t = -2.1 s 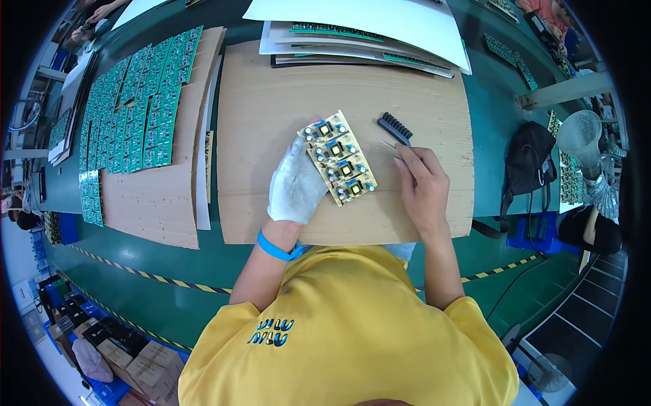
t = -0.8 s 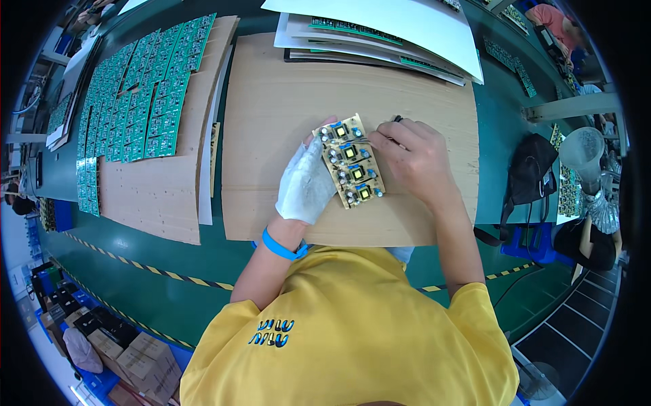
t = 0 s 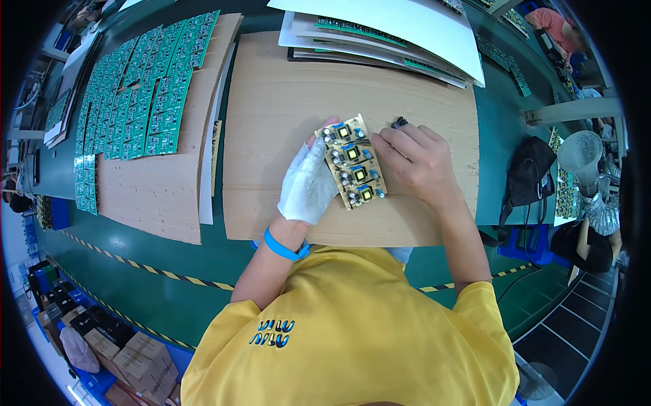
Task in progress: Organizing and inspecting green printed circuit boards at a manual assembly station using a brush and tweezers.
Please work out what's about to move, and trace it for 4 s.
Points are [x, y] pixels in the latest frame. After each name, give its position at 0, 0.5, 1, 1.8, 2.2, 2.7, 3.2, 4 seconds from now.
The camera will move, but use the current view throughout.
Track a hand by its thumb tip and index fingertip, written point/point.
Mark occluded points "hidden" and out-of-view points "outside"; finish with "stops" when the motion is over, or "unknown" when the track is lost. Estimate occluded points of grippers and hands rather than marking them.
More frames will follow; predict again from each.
green and tan circuit board panel: [351, 161] [351, 163] [352, 163] [349, 161] [348, 157] [368, 151] [442, 13] outside
metal tweezers: [376, 143] [374, 142] [372, 142] [387, 167] [426, 167] [475, 168] stops
large white cardboard sheet: [387, 16] [387, 16] [387, 16] [387, 16] [387, 16] [387, 16] outside [382, 1]
left hand: [318, 138]/[339, 120] [320, 137]/[337, 120] [319, 137]/[338, 120] [319, 138]/[334, 118] [323, 140]/[335, 118] [325, 130]/[340, 105] outside/[262, 3] [272, 12]/[268, 16]
right hand: [388, 151]/[377, 138] [386, 151]/[377, 138] [385, 151]/[376, 139] [385, 177]/[376, 160] [377, 190]/[363, 172] [401, 173]/[401, 137] [475, 33]/[454, 17] outside

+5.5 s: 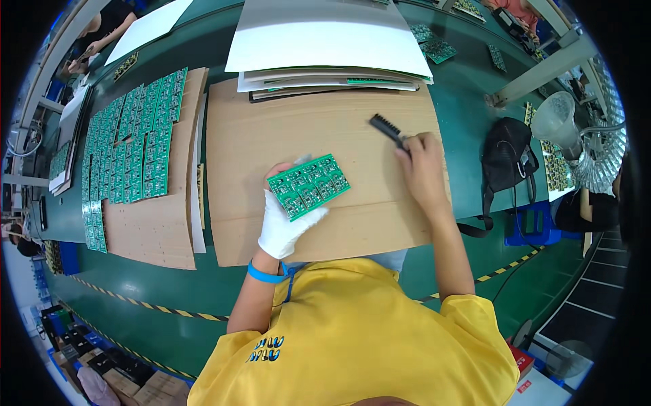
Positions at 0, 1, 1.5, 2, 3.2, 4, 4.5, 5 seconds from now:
green and tan circuit board panel: [308, 187] [311, 187] [306, 173] [307, 173] [315, 181] stops
black brush: [398, 140] [314, 220] [370, 161] stops
metal tweezers: [419, 161] [419, 161] [429, 146] [431, 136] [345, 171] [343, 178] [342, 176] [363, 184]
left hand: [329, 212]/[293, 163] [334, 218]/[302, 171] [304, 173]/[294, 155] [267, 164]/[294, 147] [286, 166]/[303, 154] [289, 165]/[300, 152] [290, 165]/[301, 153] [285, 162]/[306, 150]
right hand: [400, 149]/[408, 143] [370, 216]/[350, 195] [424, 153]/[431, 142] [436, 146]/[440, 145] [345, 177]/[339, 167] [342, 183]/[337, 172] [342, 180]/[337, 169] [362, 190]/[362, 178]

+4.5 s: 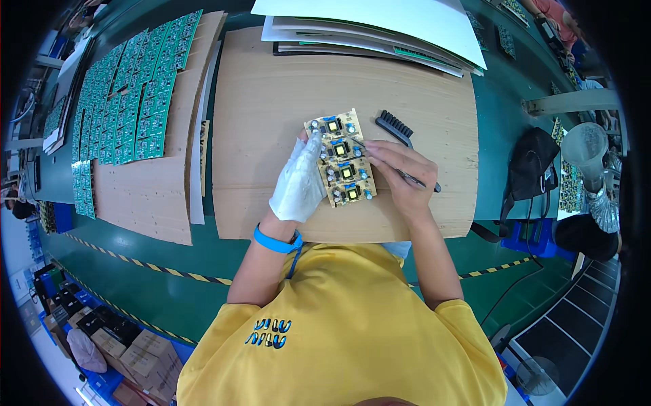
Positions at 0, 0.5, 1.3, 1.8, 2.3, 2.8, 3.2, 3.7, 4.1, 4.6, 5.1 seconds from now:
green and tan circuit board panel: [340, 157] [339, 154] [336, 153] [338, 154] [338, 155] [338, 155] [337, 154] [338, 153] [338, 153] [338, 151] [404, 128]
metal tweezers: [393, 165] [412, 176] [403, 201] [403, 200] [401, 207] [401, 207] [399, 211] [396, 218] [396, 215] [430, 207] [447, 146]
left hand: [314, 133]/[328, 121] [308, 129]/[333, 118] [309, 131]/[328, 118] [311, 131]/[329, 118] [311, 131]/[329, 119] [313, 132]/[331, 120] [311, 133]/[329, 120] [313, 133]/[330, 120] [315, 134]/[328, 120] [310, 130]/[328, 116] [362, 96]/[381, 84]
right hand: [372, 160]/[370, 148] [392, 175]/[395, 162] [382, 197]/[380, 189] [385, 198]/[382, 188] [384, 206]/[381, 198] [382, 201]/[378, 193] [385, 205]/[382, 196] [381, 201]/[378, 197] [382, 198]/[379, 194] [406, 194]/[413, 181] [446, 145]/[389, 141]

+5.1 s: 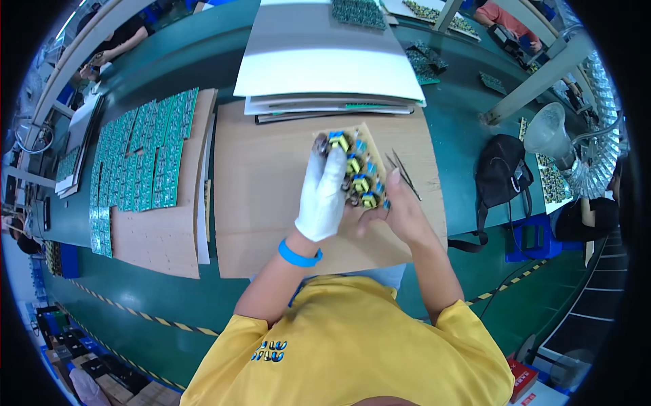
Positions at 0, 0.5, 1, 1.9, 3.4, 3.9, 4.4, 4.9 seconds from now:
green and tan circuit board panel: [353, 167] [357, 33] [363, 32] stops
green and tan circuit board panel: hidden hidden [424, 88] [342, 209] [333, 209] [333, 209] [317, 203] [324, 206]
green and tan circuit board panel: hidden hidden hidden [323, 144] [380, 93] hidden hidden hidden
black brush: [373, 185] [373, 185] [373, 185] [373, 185] [373, 185] [373, 185] [390, 161] [320, 220]
large white cardboard sheet: [325, 46] [331, 42] [341, 44] [318, 47] [336, 42] [327, 69] stops
left hand: [318, 149]/[335, 137] [283, 88]/[299, 106] [293, 96]/[309, 112] [283, 146]/[281, 145] [304, 104]/[296, 71] [310, 123]/[298, 87] [319, 234]/[291, 180] [338, 231]/[300, 182]
right hand: [391, 172]/[348, 181] [369, 43]/[369, 28] [426, 78]/[447, 79] [363, 199]/[367, 190] [384, 104]/[401, 80] [405, 107]/[428, 91] [403, 174]/[408, 165] [339, 233]/[330, 216]

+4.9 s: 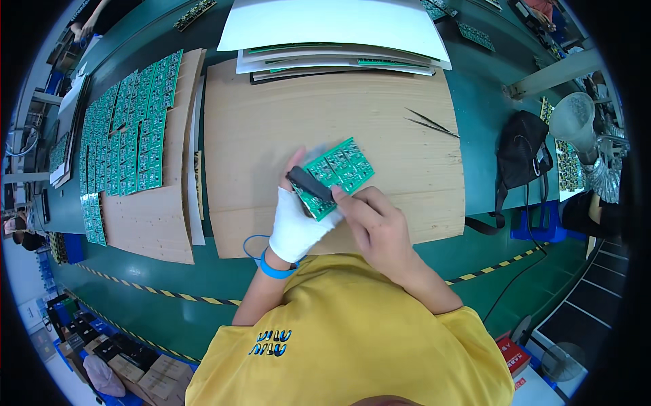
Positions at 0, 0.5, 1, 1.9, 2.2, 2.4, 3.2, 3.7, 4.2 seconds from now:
green and tan circuit board panel: [332, 178] [337, 182] [336, 184] [339, 183] [341, 183] [345, 184] outside outside outside
green and tan circuit board panel: hidden hidden hidden hidden hidden [454, 28] [454, 28] [454, 36] [324, 193]
black brush: [328, 196] [363, 179] [349, 203] [392, 160] stops
large white cardboard sheet: [332, 19] [332, 19] [332, 19] [332, 19] [332, 19] [332, 19] outside outside [335, 19]
left hand: [348, 208]/[304, 150] [346, 213]/[316, 164] [350, 219]/[315, 168] [293, 187]/[308, 176] [294, 186]/[307, 177] [295, 177]/[309, 167] [262, 47]/[274, 62] [266, 49]/[276, 64] [340, 231]/[311, 156]
right hand: [349, 210]/[339, 191] [393, 203]/[378, 194] [407, 211]/[387, 190] [386, 166]/[359, 179] [386, 166]/[361, 178] [385, 166]/[355, 180] [391, 5]/outside [446, 47]/[454, 31] [365, 203]/[381, 155]

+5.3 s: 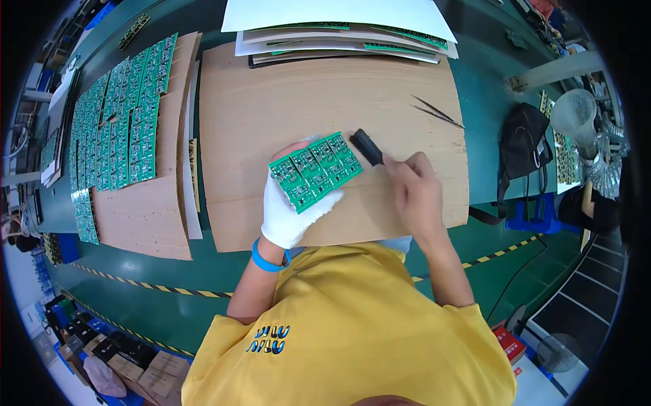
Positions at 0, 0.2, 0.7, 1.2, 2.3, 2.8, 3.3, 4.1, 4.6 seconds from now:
green and tan circuit board panel: [315, 172] [313, 173] [333, 158] [323, 156] outside stops
green and tan circuit board panel: hidden hidden hidden hidden outside outside [460, 51] [315, 173] [313, 173]
black brush: [378, 158] [365, 166] [399, 151] [399, 151] [399, 151] [399, 151] [399, 151] [304, 189] [314, 205]
large white cardboard sheet: [338, 12] [338, 12] [338, 12] [338, 12] outside outside outside stops
left hand: [342, 203]/[309, 144] [339, 198]/[304, 146] [324, 150]/[319, 132] [271, 143]/[305, 124] [278, 21]/[300, 43] [263, 35]/[287, 57] [393, 164]/[381, 110] [338, 197]/[302, 144] [340, 197]/[302, 146]
right hand: [369, 208]/[351, 194] [385, 185]/[380, 176] [440, 123]/[443, 112] [439, 123]/[442, 115] [404, 17]/outside outside [490, 64]/[486, 62] [349, 198]/[330, 172] [377, 202]/[353, 184]

